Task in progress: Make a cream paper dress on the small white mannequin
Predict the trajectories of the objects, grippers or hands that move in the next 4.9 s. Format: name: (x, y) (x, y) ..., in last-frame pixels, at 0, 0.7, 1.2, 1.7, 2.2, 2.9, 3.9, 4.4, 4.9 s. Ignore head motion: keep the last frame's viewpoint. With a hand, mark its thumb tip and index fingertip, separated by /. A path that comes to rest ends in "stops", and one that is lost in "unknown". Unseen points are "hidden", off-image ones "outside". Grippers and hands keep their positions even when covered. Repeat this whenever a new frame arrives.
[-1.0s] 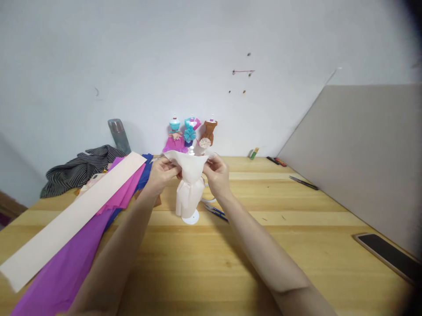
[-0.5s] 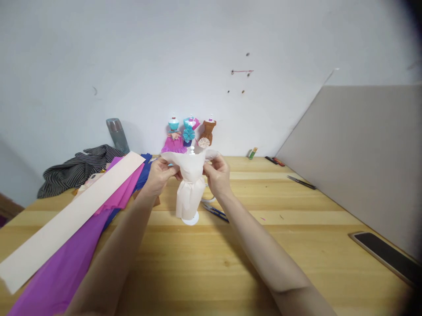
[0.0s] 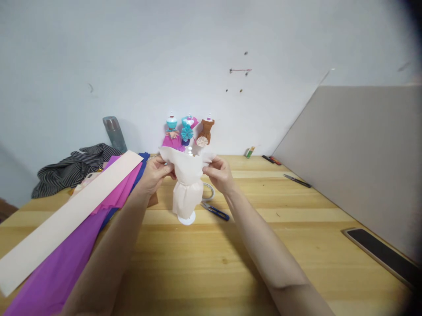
short cream crepe paper strip: (188, 167) (189, 173) (190, 171) (190, 169) (189, 168) (187, 169) (188, 176) (187, 200) (185, 188)
left hand: (176, 167)/(175, 165) (172, 172)/(173, 171) (174, 174)/(175, 168) (174, 175)/(174, 168) (173, 175)/(174, 167) (178, 173)/(179, 166) (163, 185)/(167, 176) unknown
right hand: (202, 170)/(202, 161) (209, 176)/(208, 170) (209, 173)/(209, 164) (207, 172)/(205, 162) (205, 171)/(205, 163) (198, 170)/(199, 163) (214, 183)/(216, 181) (221, 199)/(221, 200) (219, 185)/(214, 185)

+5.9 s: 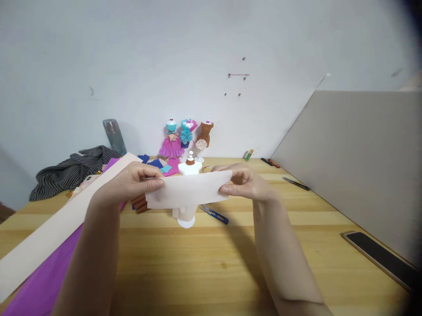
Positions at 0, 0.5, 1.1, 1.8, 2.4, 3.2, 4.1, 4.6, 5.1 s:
short cream crepe paper strip: (188, 190) (187, 185) (190, 191) (202, 179) (194, 214) (191, 216) (192, 210) (194, 185) (191, 186)
left hand: (164, 185)/(161, 191) (163, 177)/(164, 180) (159, 171)/(159, 161) (168, 188)/(176, 194) (174, 210)/(167, 216) (181, 204)/(173, 212) (184, 202)/(172, 211) (178, 178)/(175, 185) (178, 175)/(176, 179)
right hand: (220, 191)/(217, 192) (219, 185)/(214, 184) (229, 186)/(219, 182) (247, 162)/(234, 151) (219, 193)/(215, 201) (215, 188)/(226, 201) (210, 195)/(214, 201) (208, 171)/(212, 176) (204, 169)/(208, 171)

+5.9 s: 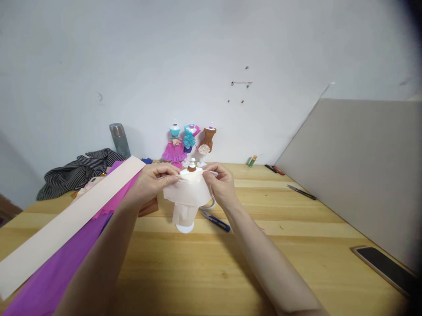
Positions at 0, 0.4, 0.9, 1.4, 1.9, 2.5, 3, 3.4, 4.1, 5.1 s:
short cream crepe paper strip: (189, 192) (189, 190) (192, 193) (189, 186) (188, 186) (185, 193) (184, 193) (185, 196) (191, 215) (210, 204)
left hand: (179, 178)/(177, 182) (175, 176)/(174, 180) (172, 185)/(176, 188) (176, 176)/(175, 182) (173, 178)/(173, 182) (169, 183)/(168, 188) (164, 184)/(163, 187) (156, 186)/(160, 185) (181, 212)/(180, 205) (173, 199)/(170, 209)
right hand: (203, 172)/(204, 175) (203, 173)/(204, 175) (210, 181)/(211, 185) (209, 175)/(208, 178) (207, 176)/(209, 178) (209, 176)/(210, 178) (211, 180)/(211, 181) (216, 182)/(212, 183) (205, 206)/(198, 213) (246, 189)/(240, 193)

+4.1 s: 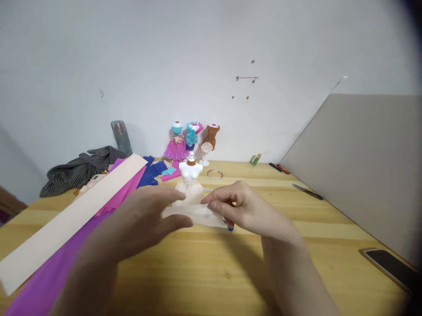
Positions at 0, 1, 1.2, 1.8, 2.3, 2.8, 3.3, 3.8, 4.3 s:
short cream crepe paper strip: (194, 215) (214, 204) (210, 204) (205, 183) (202, 171) (195, 189) (190, 194) (198, 217) (197, 184)
left hand: (184, 212)/(183, 205) (176, 199)/(172, 209) (168, 195)/(169, 201) (153, 174)/(159, 169) (165, 189)/(167, 180) (170, 197)/(161, 190) (181, 210)/(180, 195) (174, 211)/(176, 215) (176, 186)/(173, 181)
right hand: (209, 206)/(201, 214) (253, 189)/(246, 194) (249, 188)/(243, 191) (261, 169)/(250, 166) (258, 184)/(253, 182) (220, 197)/(227, 170) (216, 199)/(219, 175) (219, 216)/(226, 181) (208, 197)/(206, 181)

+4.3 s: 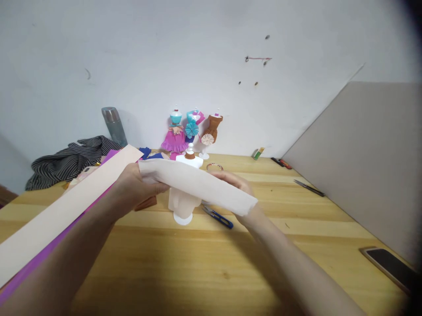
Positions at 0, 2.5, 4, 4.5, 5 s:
short cream crepe paper strip: (196, 183) (189, 178) (192, 181) (191, 174) (191, 171)
right hand: (209, 198)/(207, 179) (202, 185)/(200, 181) (214, 175)/(209, 177) (210, 171)/(205, 172) (208, 168)/(203, 169)

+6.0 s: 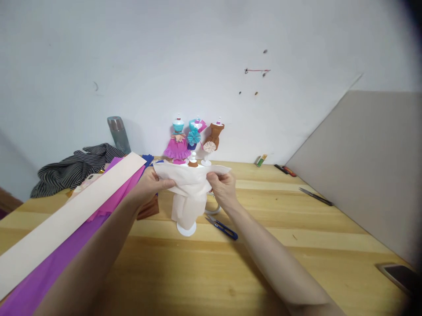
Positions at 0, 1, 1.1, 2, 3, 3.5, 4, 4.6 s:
left hand: (176, 182)/(178, 174) (175, 184)/(175, 175) (174, 184)/(175, 175) (175, 180)/(176, 176) (178, 190)/(177, 182) (177, 193)/(179, 185) (176, 192)/(178, 179) (179, 191)/(181, 182)
right hand: (207, 172)/(204, 177) (214, 192)/(215, 185) (214, 191)/(213, 182) (210, 184)/(205, 174) (211, 181)/(211, 177) (210, 183)/(208, 179) (211, 185)/(211, 180) (213, 186)/(213, 180)

